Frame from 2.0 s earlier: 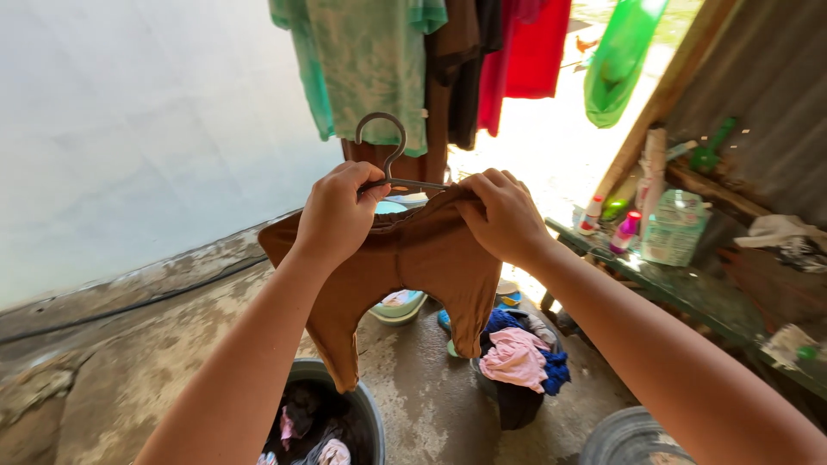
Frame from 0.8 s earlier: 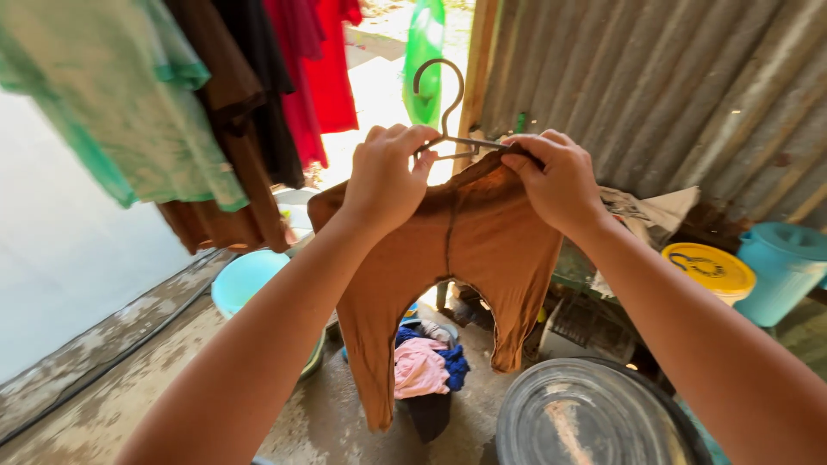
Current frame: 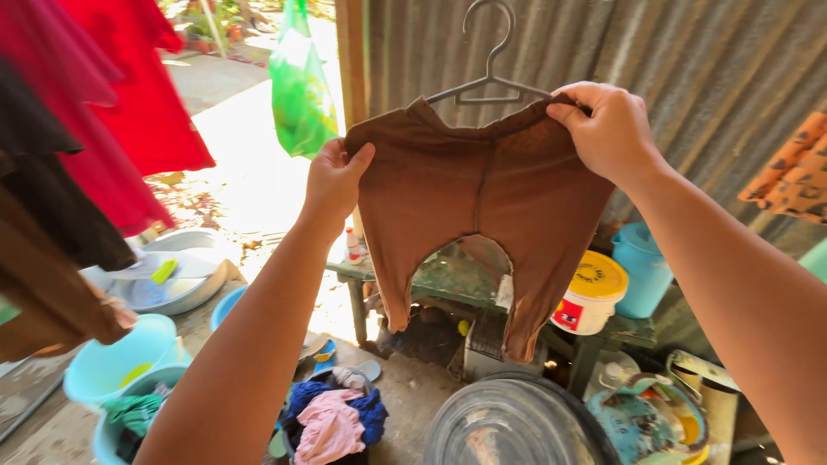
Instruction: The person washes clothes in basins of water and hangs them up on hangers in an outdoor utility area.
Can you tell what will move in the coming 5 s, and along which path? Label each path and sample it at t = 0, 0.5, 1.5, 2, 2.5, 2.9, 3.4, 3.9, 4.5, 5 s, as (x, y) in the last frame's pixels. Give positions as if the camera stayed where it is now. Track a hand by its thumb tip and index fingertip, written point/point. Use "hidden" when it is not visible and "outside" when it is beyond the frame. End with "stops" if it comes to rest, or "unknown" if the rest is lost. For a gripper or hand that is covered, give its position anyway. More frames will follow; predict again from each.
brown leggings: (476, 194) (537, 151) (594, 41) outside outside (596, 5) (582, 26) (573, 34) stops
black plastic hanger: (490, 80) (571, 24) outside outside outside outside outside outside outside hidden
left hand: (370, 145)/(366, 142) (432, 114)/(425, 110) (518, 40)/(520, 16) outside outside (505, 4)/outside (491, 51)/(485, 15) (486, 73)/(478, 41) (517, 13)/outside outside
right hand: (554, 108)/(556, 99) (636, 55)/(646, 38) outside unknown

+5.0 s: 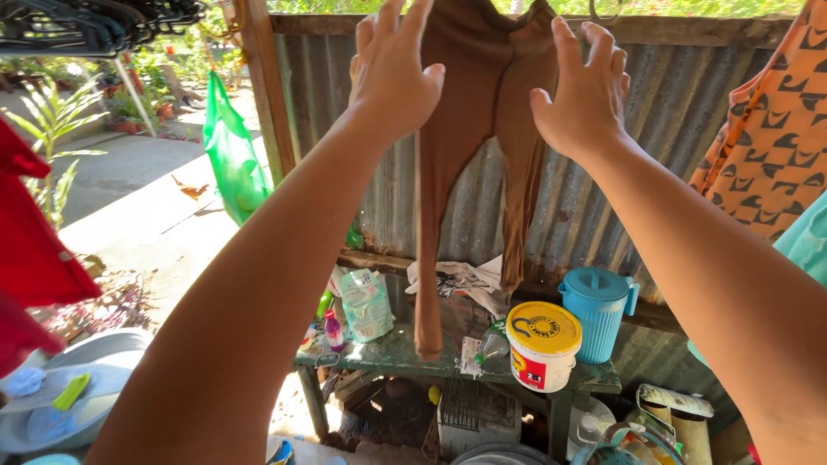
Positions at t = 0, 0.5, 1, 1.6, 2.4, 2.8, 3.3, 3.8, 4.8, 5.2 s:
left hand: (436, 72)/outside (390, 101)/(374, 15) (309, 186)/(278, 108) (163, 303)/(105, 239) outside outside unknown
right hand: (538, 97)/(562, 20) (491, 109)/(509, 39) (405, 158)/(408, 96) (281, 251)/(273, 188) (51, 464)/(14, 393) outside outside outside outside outside

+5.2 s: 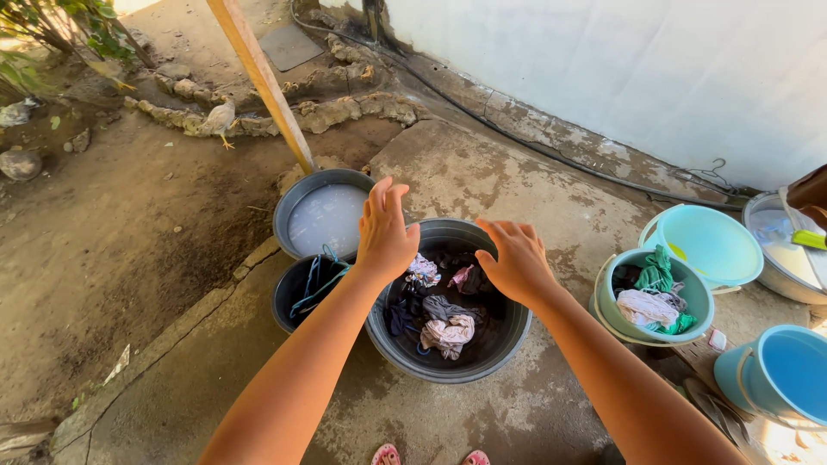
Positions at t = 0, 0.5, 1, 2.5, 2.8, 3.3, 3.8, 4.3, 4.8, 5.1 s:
peach shorts: (447, 336) (447, 336) (447, 336) (447, 336) (447, 336) (410, 343) (422, 345) (426, 318) (439, 296) (431, 313)
left hand: (415, 224)/(405, 187) (423, 248)/(415, 216) (423, 253)/(418, 222) (435, 310)/(433, 286) (434, 310)/(431, 287) (432, 309)/(429, 289) (430, 311)/(430, 287) (431, 285)/(428, 276) (446, 254)/(437, 244) (449, 273)/(423, 255)
right hand: (478, 252)/(480, 218) (494, 258)/(481, 235) (486, 265)/(473, 245) (465, 324)/(459, 312) (455, 341)/(451, 329) (446, 351)/(447, 339) (447, 309)/(448, 303) (458, 282)/(459, 267) (434, 299)/(460, 273) (448, 280)/(447, 269)

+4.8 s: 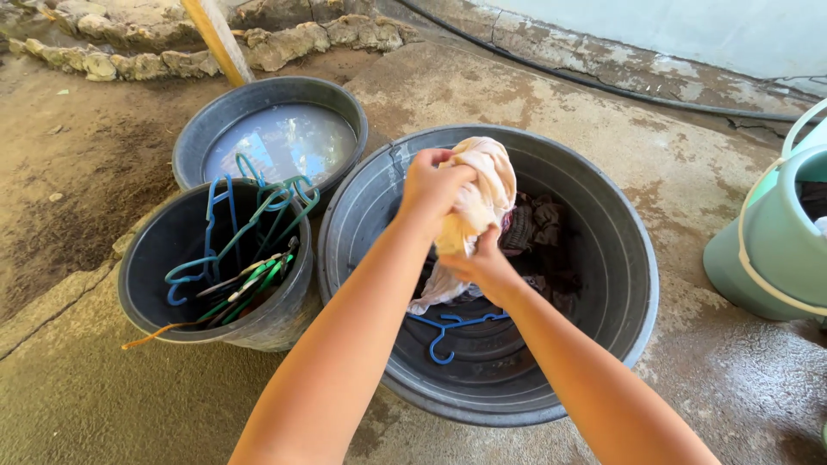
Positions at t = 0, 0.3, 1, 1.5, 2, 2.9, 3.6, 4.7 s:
peach shorts: (473, 204) (458, 242) (467, 247) (464, 224) (470, 211) (485, 164) (526, 95) (502, 90)
left hand: (465, 171)/(447, 159) (467, 216)/(421, 191) (453, 197)/(442, 189) (410, 140)/(417, 142) (425, 125)/(418, 101) (507, 222)/(464, 175) outside/(495, 12) (440, 46)/(465, 48)
right hand: (441, 261)/(483, 222) (466, 228)/(462, 212) (515, 199)/(507, 196) (517, 177)/(511, 169) (538, 163)/(528, 130) (497, 34)/(500, 24) (593, 104)/(547, 143) outside

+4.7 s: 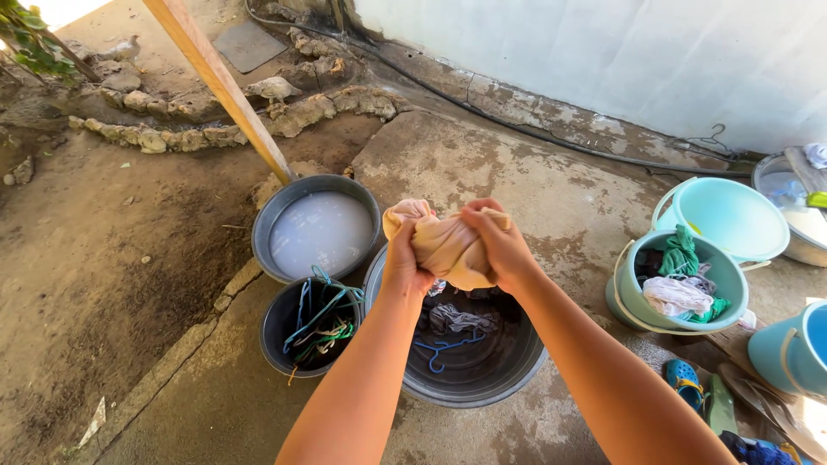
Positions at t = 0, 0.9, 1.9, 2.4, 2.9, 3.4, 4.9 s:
peach shorts: (447, 243) (458, 261) (454, 243) (450, 238) (453, 254) (430, 257) (433, 248)
left hand: (416, 215)/(429, 209) (426, 213)/(430, 214) (445, 187)/(440, 210) (426, 182)/(434, 199) (447, 207)/(442, 220) (411, 209)/(402, 215) (385, 211)/(371, 206)
right hand: (462, 214)/(461, 213) (477, 241)/(486, 234) (460, 217)/(447, 242) (451, 216)/(437, 237) (445, 231)/(438, 248) (446, 237)/(440, 238) (465, 204)/(473, 184)

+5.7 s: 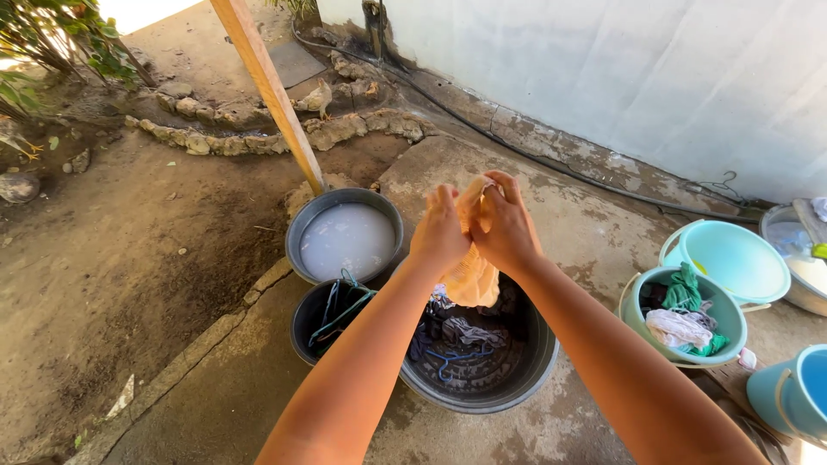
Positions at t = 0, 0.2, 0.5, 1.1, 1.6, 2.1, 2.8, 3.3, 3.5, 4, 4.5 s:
peach shorts: (470, 258) (476, 269) (474, 269) (451, 247) (470, 266) (458, 239) (468, 265) (459, 269) (454, 254) (469, 255) (464, 248)
left hand: (470, 232)/(455, 200) (468, 227)/(464, 215) (475, 203)/(469, 204) (398, 198)/(410, 205) (420, 215)/(428, 215) (421, 234)/(436, 229) (416, 239)/(425, 232) (397, 224)/(399, 217) (393, 242)/(406, 210) (395, 207)/(405, 209) (402, 184)/(409, 189)
right hand: (475, 219)/(480, 187) (472, 225)/(486, 199) (491, 237)/(512, 206) (503, 213)/(489, 212) (502, 232)/(492, 227) (528, 220)/(513, 186) (531, 222)/(512, 204) (547, 217)/(527, 220) (540, 221)/(513, 206) (549, 201)/(540, 209) (561, 188)/(547, 187)

